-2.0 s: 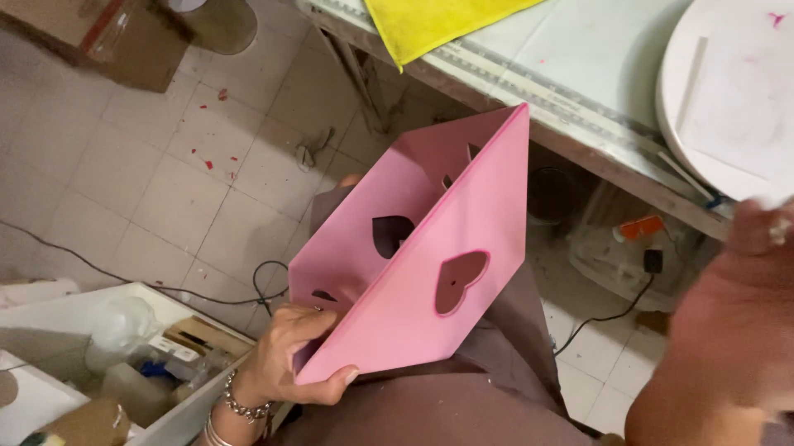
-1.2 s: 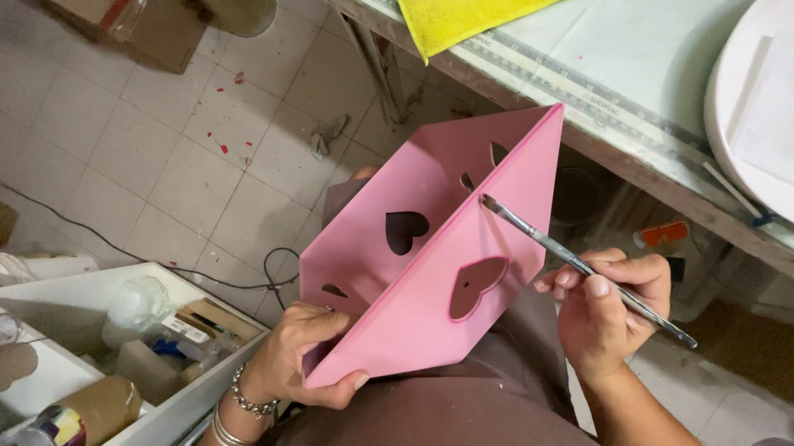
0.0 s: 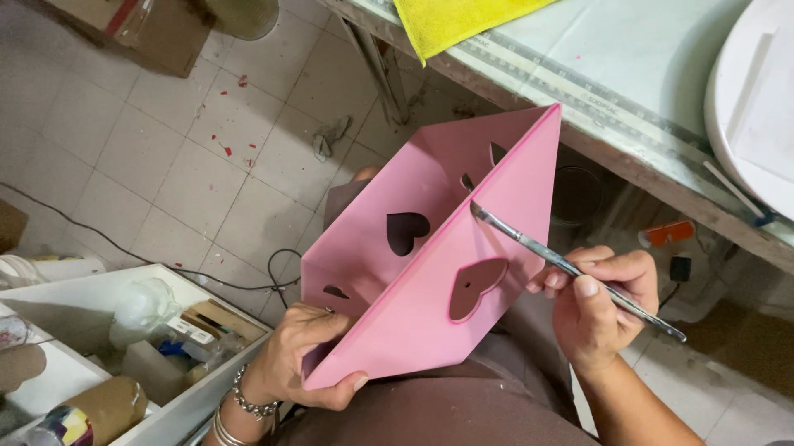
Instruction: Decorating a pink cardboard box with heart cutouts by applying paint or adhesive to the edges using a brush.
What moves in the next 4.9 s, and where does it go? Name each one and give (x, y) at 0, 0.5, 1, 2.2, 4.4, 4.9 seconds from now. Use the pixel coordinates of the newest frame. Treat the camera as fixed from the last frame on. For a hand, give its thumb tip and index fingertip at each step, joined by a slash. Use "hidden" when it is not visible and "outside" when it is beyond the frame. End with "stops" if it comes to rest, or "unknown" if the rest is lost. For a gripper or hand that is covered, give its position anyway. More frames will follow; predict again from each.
paintbrush: (578, 273) (600, 249) (569, 287) (520, 339) outside outside
left hand: (365, 376)/(345, 350) (364, 375)/(347, 348) (365, 375)/(343, 350) (360, 375)/(318, 353) unknown
right hand: (585, 281)/(592, 277) (609, 258)/(617, 257) (571, 294)/(580, 290) (518, 355)/(529, 339) outside outside

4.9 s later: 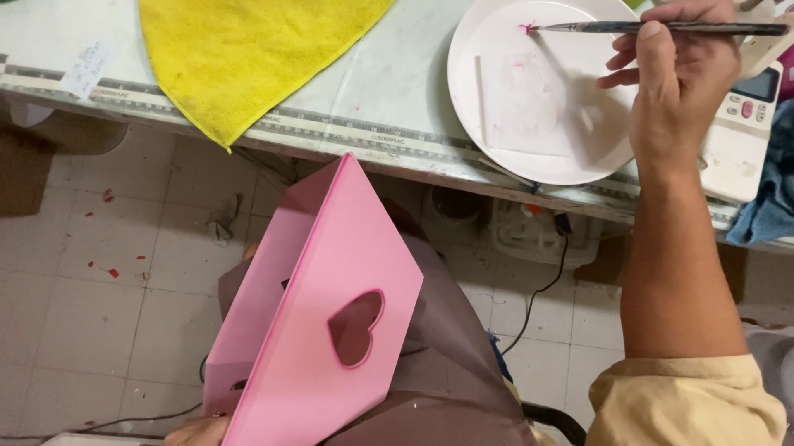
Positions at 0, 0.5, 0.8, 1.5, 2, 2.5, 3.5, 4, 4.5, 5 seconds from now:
pink box with heart cutouts: hidden (297, 313) (291, 315) (289, 312) (289, 313) (286, 315) (273, 326) (263, 339) (265, 349) (265, 355)
paintbrush: (658, 27) (517, 170) (433, 318) (407, 356) (408, 355) (407, 362) (384, 389) (378, 408) (375, 429) outside
right hand: (654, 18)/(653, 16) (591, 230)/(556, 201) (430, 323)/(443, 308) (403, 356)/(396, 345) (404, 357)/(401, 343) (401, 366)/(396, 354) (393, 406)/(378, 387) (387, 423)/(372, 403) (380, 445)/(370, 428) outside

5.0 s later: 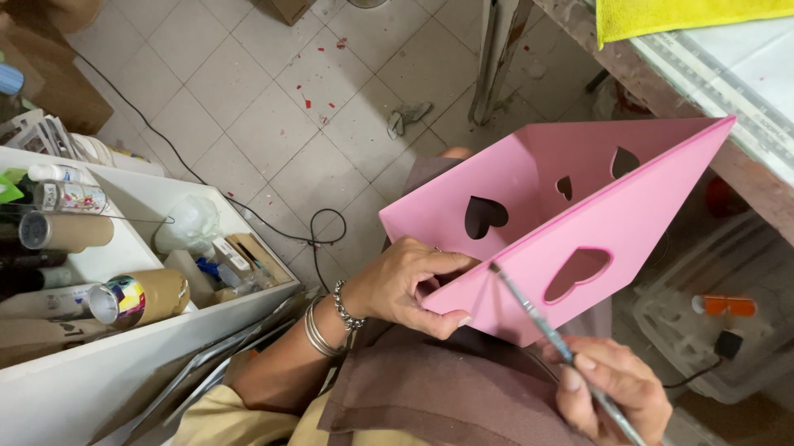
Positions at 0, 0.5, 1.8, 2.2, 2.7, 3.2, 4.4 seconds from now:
pink box with heart cutouts: (543, 227) (543, 226) (534, 230) (534, 230) (535, 230) (534, 229) (491, 236)
paintbrush: (573, 364) (542, 382) (528, 387) (548, 379) (541, 381) (534, 384) (597, 386)
left hand: (463, 317)/(476, 278) (461, 315)/(466, 287) (455, 328)/(475, 283) (460, 315)/(471, 285) (459, 316)/(480, 280) (456, 318)/(465, 289) (437, 330)/(426, 295)
right hand: (565, 377)/(587, 360) (540, 393)/(553, 379) (532, 396)/(538, 399) (549, 396)/(557, 387) (546, 400)/(550, 386) (534, 404)/(544, 395) (586, 369)/(616, 392)

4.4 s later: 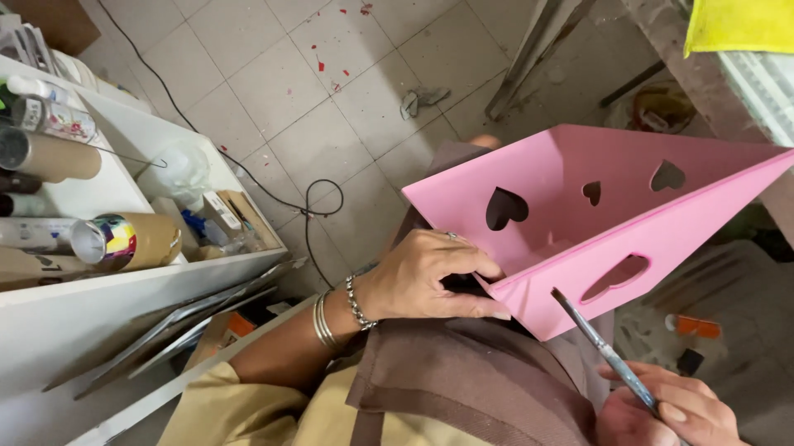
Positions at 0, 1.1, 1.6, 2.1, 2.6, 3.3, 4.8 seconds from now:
pink box with heart cutouts: (577, 225) (572, 225) (579, 225) (585, 224) (591, 225) (600, 225) (613, 227)
paintbrush: (639, 387) (594, 394) (597, 390) (610, 387) (617, 389) (604, 399) (618, 396)
left hand: (502, 313)/(492, 277) (490, 313)/(488, 294) (490, 310)/(487, 293) (491, 314)/(487, 294) (494, 316)/(488, 299) (496, 314)/(496, 304) (497, 317)/(488, 301)
right hand: (625, 370)/(662, 394) (605, 410)/(619, 411) (606, 413)/(615, 402) (617, 408)/(623, 392) (625, 413)/(635, 398) (618, 421)/(620, 400) (619, 409)/(626, 392)

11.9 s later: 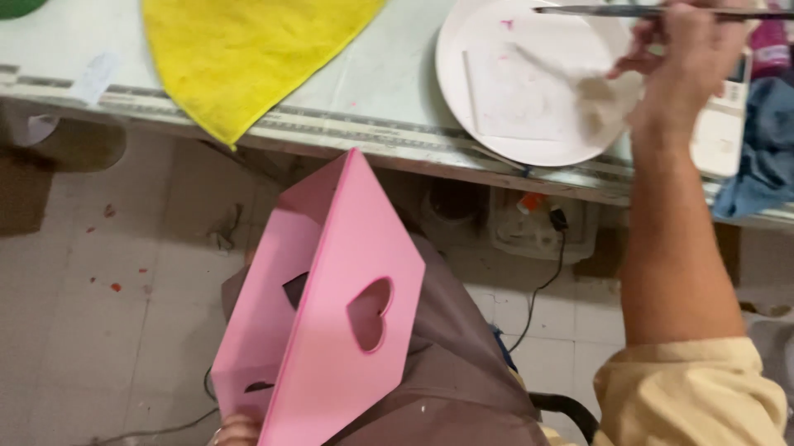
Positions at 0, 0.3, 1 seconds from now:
paintbrush: (664, 11) (593, 111) (404, 379)

